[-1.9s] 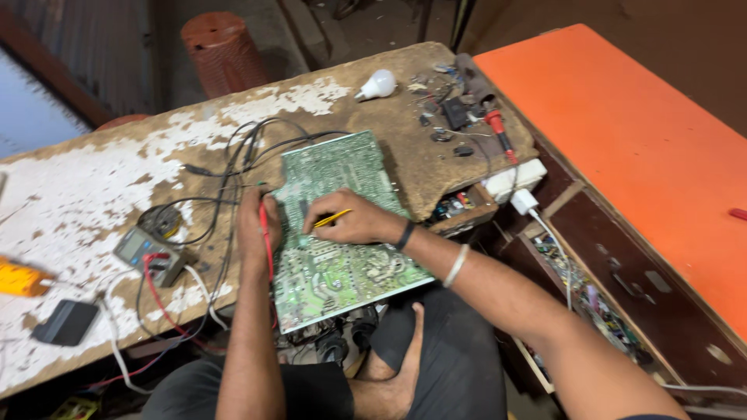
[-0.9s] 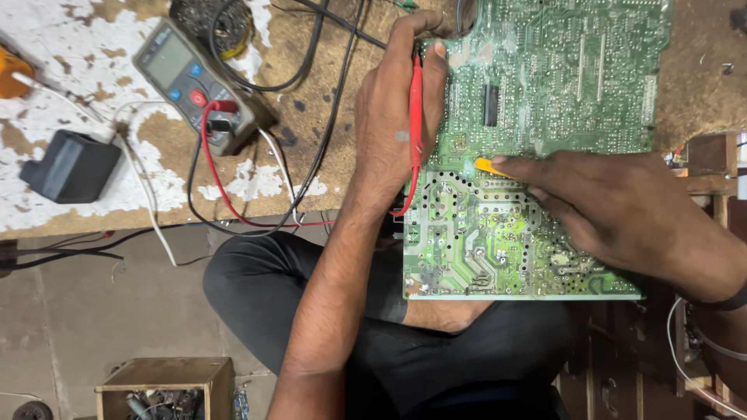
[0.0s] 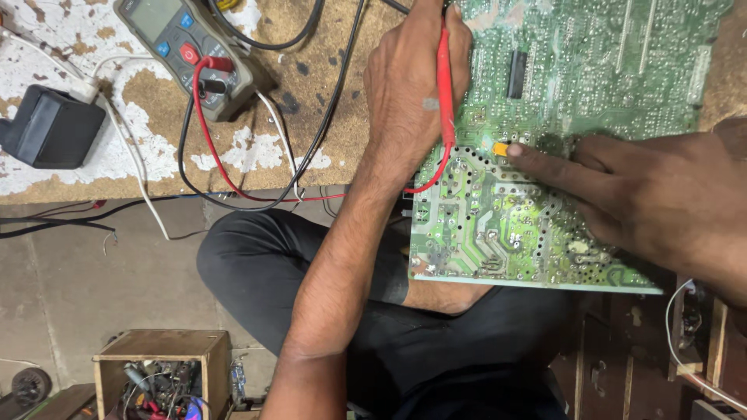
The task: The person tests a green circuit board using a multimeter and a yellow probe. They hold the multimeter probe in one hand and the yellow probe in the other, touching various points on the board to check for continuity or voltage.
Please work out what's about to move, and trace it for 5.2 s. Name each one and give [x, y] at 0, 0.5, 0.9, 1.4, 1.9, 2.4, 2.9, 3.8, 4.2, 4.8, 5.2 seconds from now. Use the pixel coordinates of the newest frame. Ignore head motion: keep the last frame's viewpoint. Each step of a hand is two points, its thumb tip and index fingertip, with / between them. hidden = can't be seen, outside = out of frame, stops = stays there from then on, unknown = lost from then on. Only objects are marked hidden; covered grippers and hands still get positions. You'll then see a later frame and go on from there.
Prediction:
yellow tweezers: [503, 149] [501, 148] [484, 140] [481, 136] [477, 135] [476, 138] [537, 132] [519, 138] [499, 142] [510, 139] [526, 145]
red multimeter probe: [445, 84] [438, 79] [431, 82] [431, 75] [422, 79] [421, 80] [423, 80] [427, 87] [426, 83] [432, 83] [424, 76]
green circuit board: [560, 123] [551, 120] [545, 120] [546, 119] [543, 117] [538, 117] [543, 118] [538, 120] [534, 120] [536, 122] [554, 121]
left hand: [457, 15]/[447, 12] [451, 12]/[441, 23] [444, 15]/[435, 18] [445, 15]/outside [440, 14]/outside [435, 18]/outside [440, 16]/outside [437, 20]/outside [442, 25]/[429, 34] [446, 32]/[431, 38] [455, 12]/[437, 26]
right hand: [574, 201]/[516, 158] [568, 200]/[514, 158] [546, 196]/[503, 151] [534, 190]/[504, 148] [540, 187]/[496, 139] [533, 186]/[493, 141] [555, 173]/[499, 131] [527, 179]/[485, 135] [520, 185]/[481, 142] [521, 183]/[494, 142] [547, 176]/[497, 132]

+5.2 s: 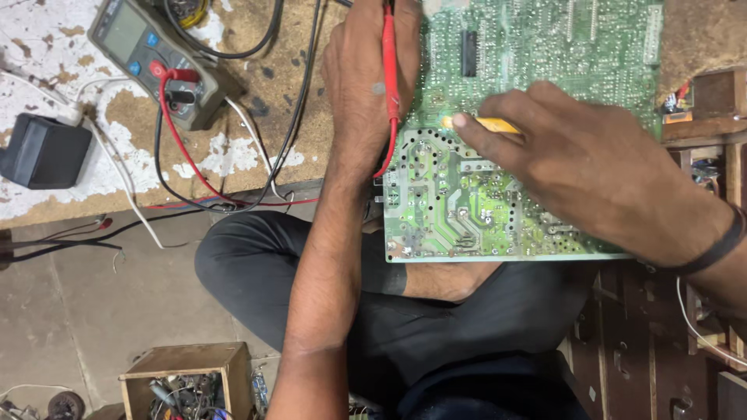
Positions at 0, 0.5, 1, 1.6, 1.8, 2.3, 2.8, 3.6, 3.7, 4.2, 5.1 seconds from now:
yellow tweezers: [497, 125] [506, 131] [503, 124] [503, 119] [507, 115] [512, 116] [504, 125] [501, 130] [494, 123] [497, 128] [503, 117]
red multimeter probe: [390, 64] [402, 69] [405, 70] [407, 71] [403, 66] [398, 62] [394, 65] [390, 61] [391, 60] [392, 60] [397, 63]
green circuit board: [525, 98] [521, 101] [521, 100] [519, 104] [520, 98] [521, 92] [519, 92] [532, 84] [530, 84] [528, 87] [522, 89]
left hand: outside/[397, 10] [413, 4]/[398, 18] [410, 2]/[397, 20] outside outside outside outside outside outside outside outside
right hand: [521, 155]/[466, 114] [515, 180]/[461, 132] [518, 166]/[462, 127] [524, 152]/[454, 127] [521, 152]/[456, 124] [521, 156]/[455, 121] [512, 161]/[450, 125] [513, 165]/[449, 117] [513, 155]/[452, 117] stops

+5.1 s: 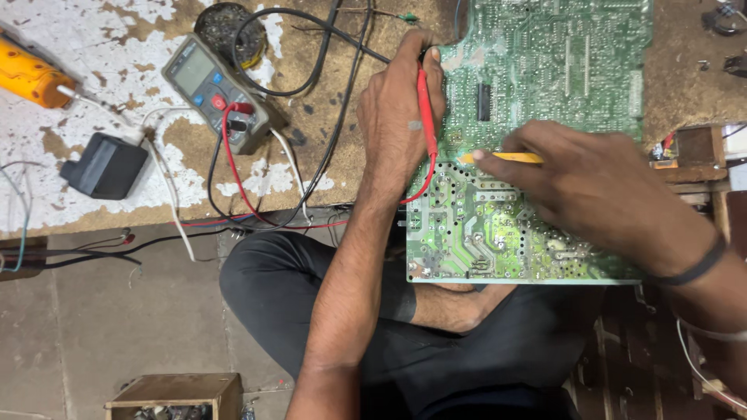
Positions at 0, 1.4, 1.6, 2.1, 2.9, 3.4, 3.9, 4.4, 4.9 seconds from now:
yellow tweezers: [517, 157] [509, 154] [508, 153] [510, 151] [499, 154] [491, 155] [500, 155] [490, 153] [488, 152]
right hand: [526, 185]/[474, 160] [536, 191]/[475, 160] [530, 185]/[467, 158] [531, 176]/[477, 159] [525, 173]/[469, 158] [522, 164]/[462, 154] [530, 171]/[465, 155] [521, 171]/[459, 157] [521, 186]/[460, 156]

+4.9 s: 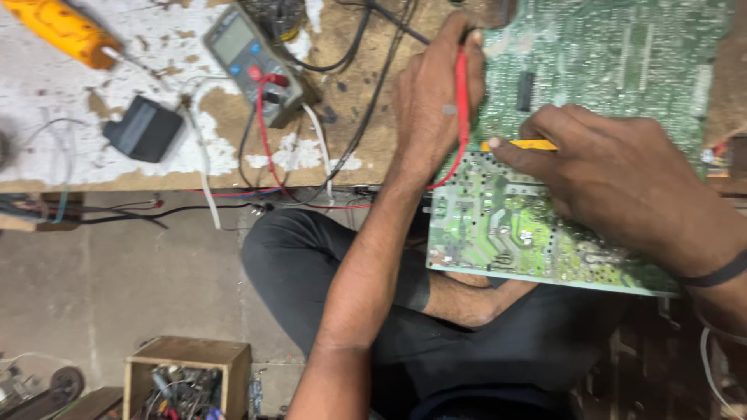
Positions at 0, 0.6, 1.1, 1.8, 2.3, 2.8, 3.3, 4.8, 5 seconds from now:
yellow tweezers: [532, 145] [539, 145] [541, 143] [534, 143] [543, 145] [539, 140] [541, 139] [571, 211] [551, 211]
green circuit board: [572, 134] [574, 132] [574, 132] [573, 128] [572, 129] [572, 129] [570, 131] [579, 116] [578, 117]
right hand: [563, 183]/[502, 147] [555, 177]/[497, 147] [556, 172]/[504, 148] [557, 167]/[496, 147] [563, 180]/[509, 149] [570, 172]/[511, 146] [566, 167]/[510, 144] [535, 199]/[513, 161] [525, 198]/[498, 152]

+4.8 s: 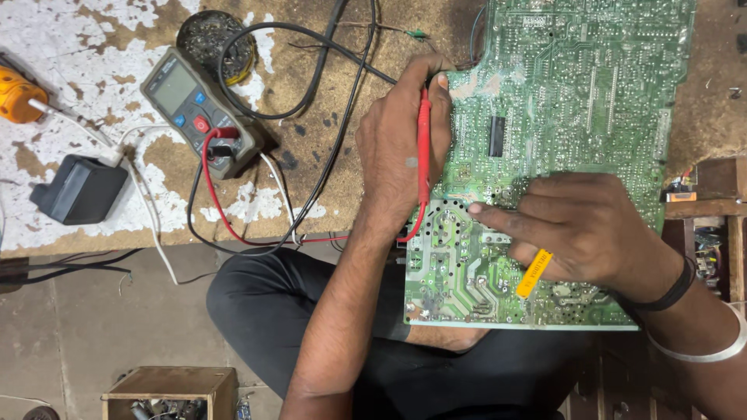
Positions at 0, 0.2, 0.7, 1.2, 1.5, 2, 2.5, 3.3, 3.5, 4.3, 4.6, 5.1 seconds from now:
yellow tweezers: [536, 271] [517, 266] [525, 270] [614, 192] [585, 212] [576, 216] [556, 213] [553, 215] [554, 214] [557, 210] [641, 167] [543, 194]
right hand: [499, 256]/[477, 213] [491, 250]/[462, 202] [502, 253]/[476, 206] [666, 177]/[544, 171] [522, 202]/[520, 184] [511, 216]/[512, 195] [515, 227]/[509, 203] [515, 231]/[507, 206] [515, 229]/[508, 205] [515, 222]/[510, 200] [584, 188]/[556, 185] [557, 216]/[506, 189]

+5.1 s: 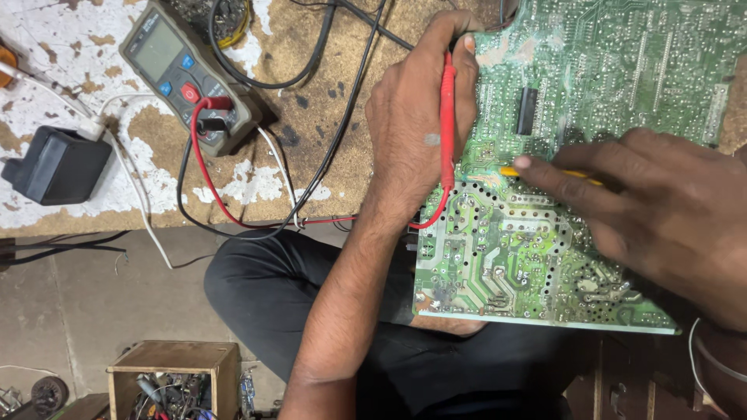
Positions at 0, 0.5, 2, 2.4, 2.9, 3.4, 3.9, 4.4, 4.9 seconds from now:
yellow tweezers: [568, 174] [556, 176] [509, 172] [576, 156] [622, 106] [620, 144] [597, 151] [590, 148] [588, 151]
right hand: [581, 199]/[527, 168] [583, 214]/[518, 168] [560, 217]/[506, 167] [566, 174]/[564, 142] [558, 117]/[578, 107] [525, 160]/[519, 155] [514, 175]/[506, 161] [514, 169]/[503, 159] [508, 173]/[500, 157]

